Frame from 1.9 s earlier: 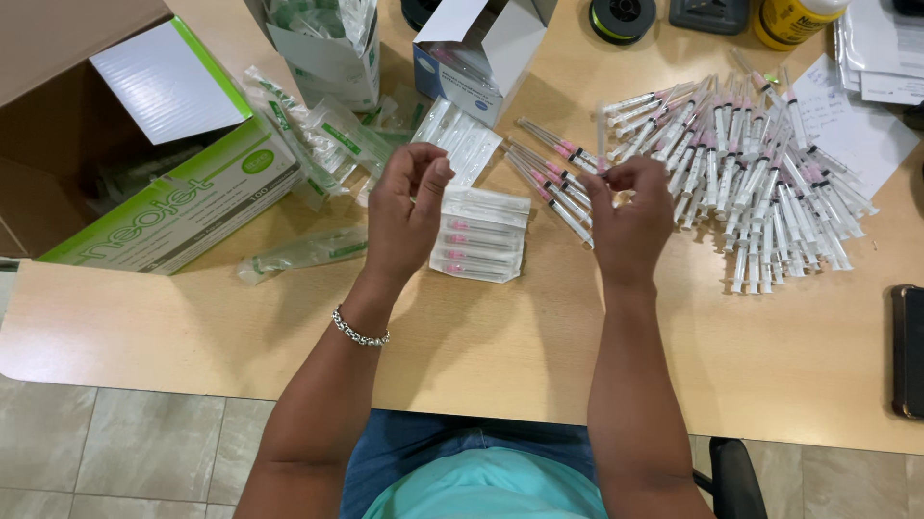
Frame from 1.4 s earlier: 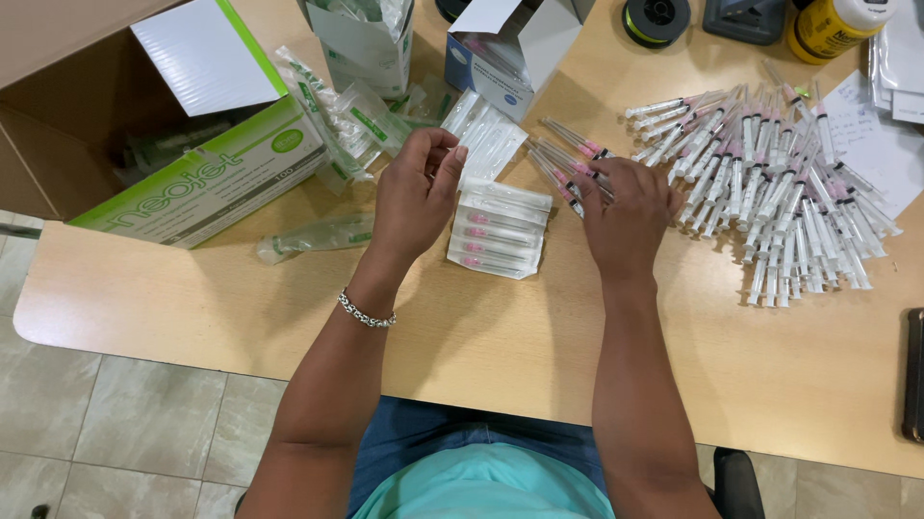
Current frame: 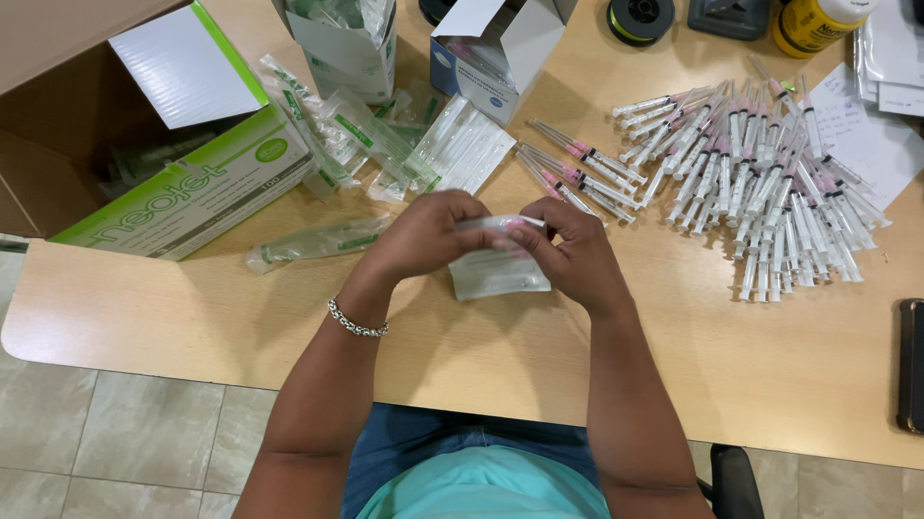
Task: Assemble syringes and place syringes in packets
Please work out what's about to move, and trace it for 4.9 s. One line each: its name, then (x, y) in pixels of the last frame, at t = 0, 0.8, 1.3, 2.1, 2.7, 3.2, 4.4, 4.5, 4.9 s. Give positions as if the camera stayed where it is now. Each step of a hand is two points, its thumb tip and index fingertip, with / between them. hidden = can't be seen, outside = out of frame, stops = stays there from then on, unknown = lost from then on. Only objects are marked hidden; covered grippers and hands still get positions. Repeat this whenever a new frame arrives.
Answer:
blister strip of pink needles: (500, 259) (476, 255) (492, 258) (483, 248) (475, 272) stops
capped needle with pink hub: hidden hidden hidden (531, 193) hidden hidden (510, 223) (507, 225) hidden
clear plastic syringe: hidden hidden hidden hidden hidden hidden hidden (236, 33) (602, 170)
clear syringe wrapper with green print: hidden hidden hidden hidden hidden hidden hidden (238, 28) (609, 164)
left hand: (506, 238)/(495, 240) (485, 212)/(491, 209) (491, 210)/(491, 210) (484, 206)/(485, 190) (180, 97)/(154, 102) (189, 150)/(177, 154) (69, 99)/(75, 81) (217, 132)/(205, 110) (551, 242)/(535, 204)
right hand: (508, 228)/(515, 230) (511, 217)/(521, 241) (508, 214)/(529, 235) (559, 186)/(556, 182) (518, 220)/(525, 205) (511, 228)/(510, 221) (508, 221)/(509, 215) (511, 213)/(514, 209) (578, 195)/(554, 187)

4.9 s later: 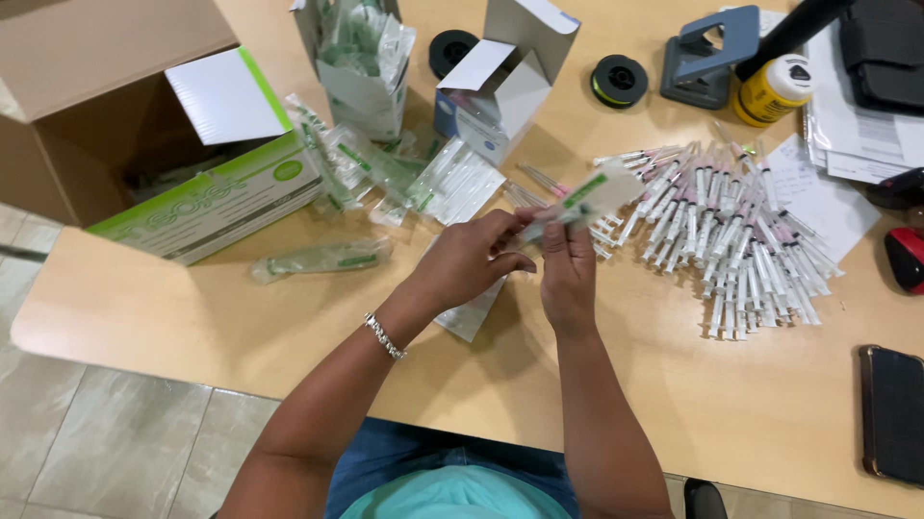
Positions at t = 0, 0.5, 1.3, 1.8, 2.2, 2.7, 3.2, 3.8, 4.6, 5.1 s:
clear plastic syringe: (577, 202) (497, 232) (492, 220) (494, 229) (490, 229) (497, 220) (442, 193) (424, 190) (375, 183) (433, 173)
clear syringe wrapper with green print: (583, 198) (497, 231) (492, 220) (494, 229) (490, 229) (503, 220) (478, 208) (490, 211) (440, 198) (376, 202)
left hand: (532, 265)/(519, 231) (487, 235)/(480, 222) (478, 222)/(463, 227) (487, 236)/(485, 224) (483, 233)/(463, 247) (482, 222)/(482, 227) (435, 180)/(446, 175) (411, 184)/(426, 182) (358, 156)/(379, 157) (425, 170)/(438, 169)
right hand: (555, 222)/(534, 214) (516, 240)/(508, 222) (506, 230)/(510, 217) (513, 230)/(508, 220) (510, 232)/(503, 222) (518, 237)/(525, 222) (526, 224)/(534, 229) (530, 211)/(546, 205) (464, 207)/(467, 201) (512, 220)/(518, 216)

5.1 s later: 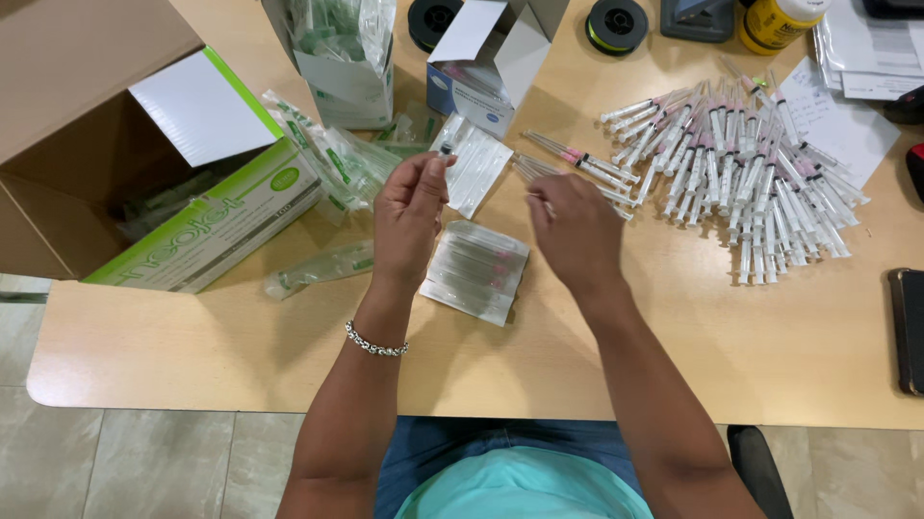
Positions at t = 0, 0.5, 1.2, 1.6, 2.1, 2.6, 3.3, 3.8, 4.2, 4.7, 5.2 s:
capped needle with pink hub: hidden (538, 219) (544, 210) (545, 221) (544, 227) (597, 206) (550, 169) stops
clear plastic syringe: (442, 161) (478, 200) (490, 211) (497, 221) (514, 225) (537, 223) (589, 197) stops
left hand: (432, 159)/(445, 156) (495, 199)/(491, 187) (502, 213)/(501, 200) (507, 222)/(511, 212) (517, 224)/(520, 216) (541, 234)/(528, 203) (449, 174)/(451, 161) (125, 112)/(128, 134) (190, 188)/(198, 188) (190, 192)/(187, 184) (83, 166)/(98, 167)
right hand: (526, 197)/(533, 192) (543, 233)/(549, 222) (561, 207)/(548, 204) (536, 218)/(534, 216) (537, 221)/(537, 223) (564, 210)/(543, 213) (559, 200)/(580, 175) (571, 194)/(570, 187) (571, 198)/(564, 193) (568, 203)/(561, 195) (561, 203)/(556, 199)

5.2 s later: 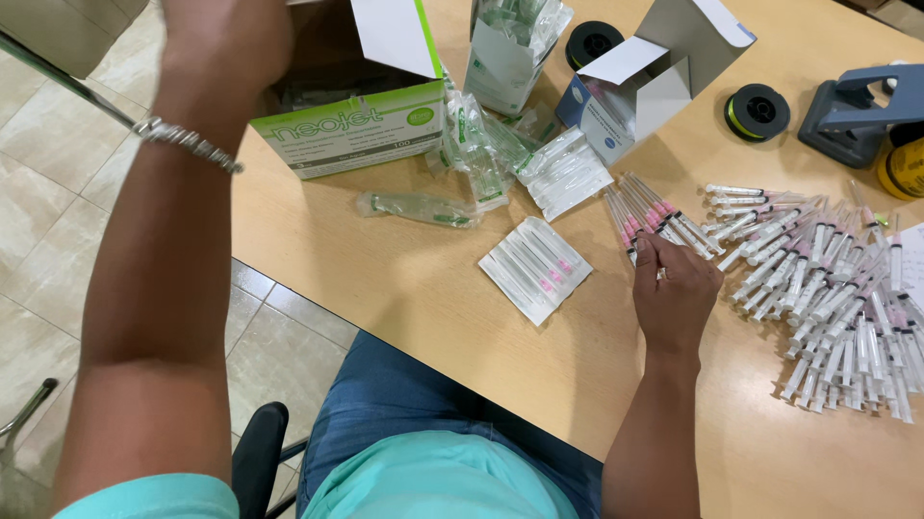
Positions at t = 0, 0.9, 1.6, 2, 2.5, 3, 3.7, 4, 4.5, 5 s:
blister strip of pink needles: (536, 270) (536, 270) (536, 270) (536, 270) (536, 270) (536, 270) (536, 270) (536, 270) (534, 277) (578, 251)
clear plastic syringe: hidden (626, 247) (615, 242) (603, 250) (611, 235) (631, 228) (648, 265) (603, 256) hidden hidden
clear syringe wrapper with green print: hidden (641, 249) (623, 243) (601, 254) (609, 239) (644, 254) (602, 132) (539, 86) (533, 107) (533, 107)
left hand: (279, 38)/(287, 45) (607, 240)/(608, 254) (605, 246)/(602, 244) (588, 245)/(595, 248) (583, 241)/(611, 224) (623, 228)/(635, 223) (563, 153)/(569, 130) (488, 146)/(500, 87) (570, 160)/(570, 129) (584, 232)/(580, 235)
right hand: (643, 239)/(640, 234) (622, 251)/(646, 237) (617, 252)/(627, 251) (610, 250)/(614, 268) (613, 248)/(616, 267) (676, 233)/(660, 224) (685, 239)/(677, 244) (590, 248)/(597, 249) (564, 270)/(578, 259) (604, 251)/(618, 249)

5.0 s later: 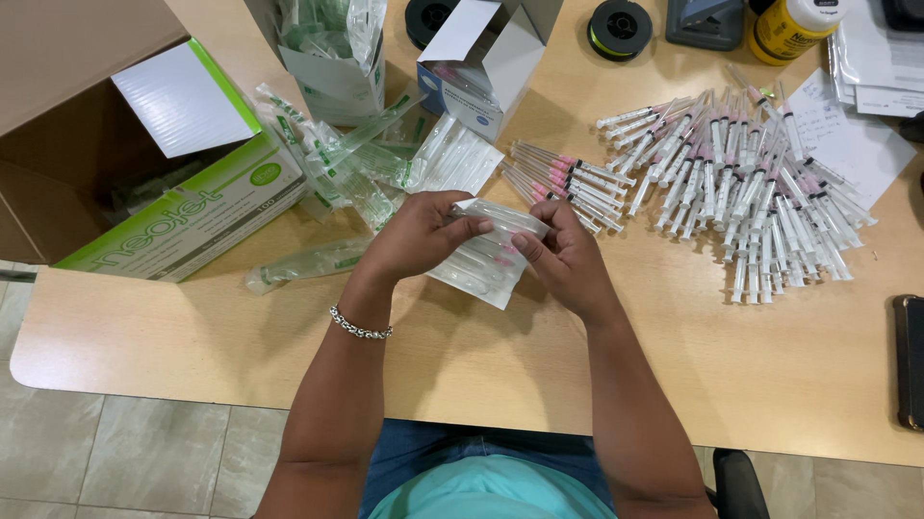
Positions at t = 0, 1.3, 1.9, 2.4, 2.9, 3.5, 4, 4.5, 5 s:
blister strip of pink needles: (487, 252) (506, 234) (506, 239) (446, 287) (454, 274) stops
clear plastic syringe: hidden hidden hidden (524, 259) (524, 259) (533, 223) (526, 227) (525, 238) (588, 198)
capped needle with pink hub: hidden hidden hidden (581, 216) (520, 218) (491, 208) (491, 217) (498, 227) (546, 172)
left hand: (487, 228)/(486, 231) (503, 209)/(499, 211) (506, 210)/(503, 199) (452, 258)/(453, 236) (505, 228)/(516, 218) (460, 212)/(491, 206) (482, 213)/(492, 209) (499, 219)/(502, 228) (473, 196)/(466, 160)
right hand: (517, 237)/(530, 228) (518, 221)/(545, 247) (550, 215)/(546, 214) (616, 197)/(617, 200) (542, 213)/(540, 208) (529, 223)/(533, 216) (523, 230)/(523, 218) (528, 231)/(518, 236) (590, 198)/(584, 183)

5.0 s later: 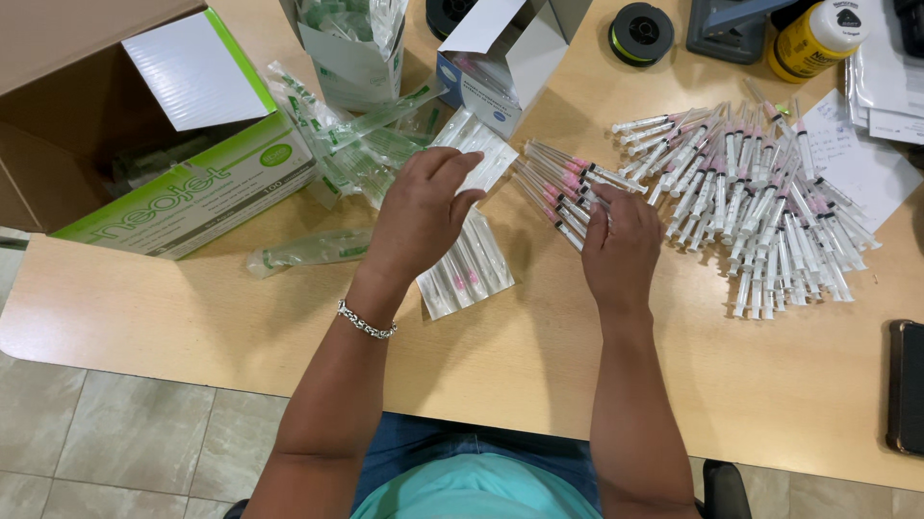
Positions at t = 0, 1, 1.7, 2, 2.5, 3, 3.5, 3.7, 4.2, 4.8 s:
syringe in green-printed packet: hidden hidden hidden hidden (118, 86) (360, 115) (509, 196) (518, 205) stops
left hand: (484, 194)/(479, 156) (154, 180)/(161, 189) (180, 168)/(179, 168) (167, 175)/(169, 180) (107, 100)/(103, 121) (404, 154)/(386, 122) (513, 194)/(508, 179) (511, 208)/(515, 185) (508, 213)/(490, 214) (505, 219)/(492, 229)
right hand: (600, 203)/(595, 188) (598, 209)/(588, 199) (595, 208)/(585, 197) (587, 209)/(577, 199) (585, 208)/(574, 197) (534, 229)/(534, 214) (542, 221)/(540, 208) (542, 218)/(539, 209) (541, 220)/(548, 208) (531, 215)/(535, 204)

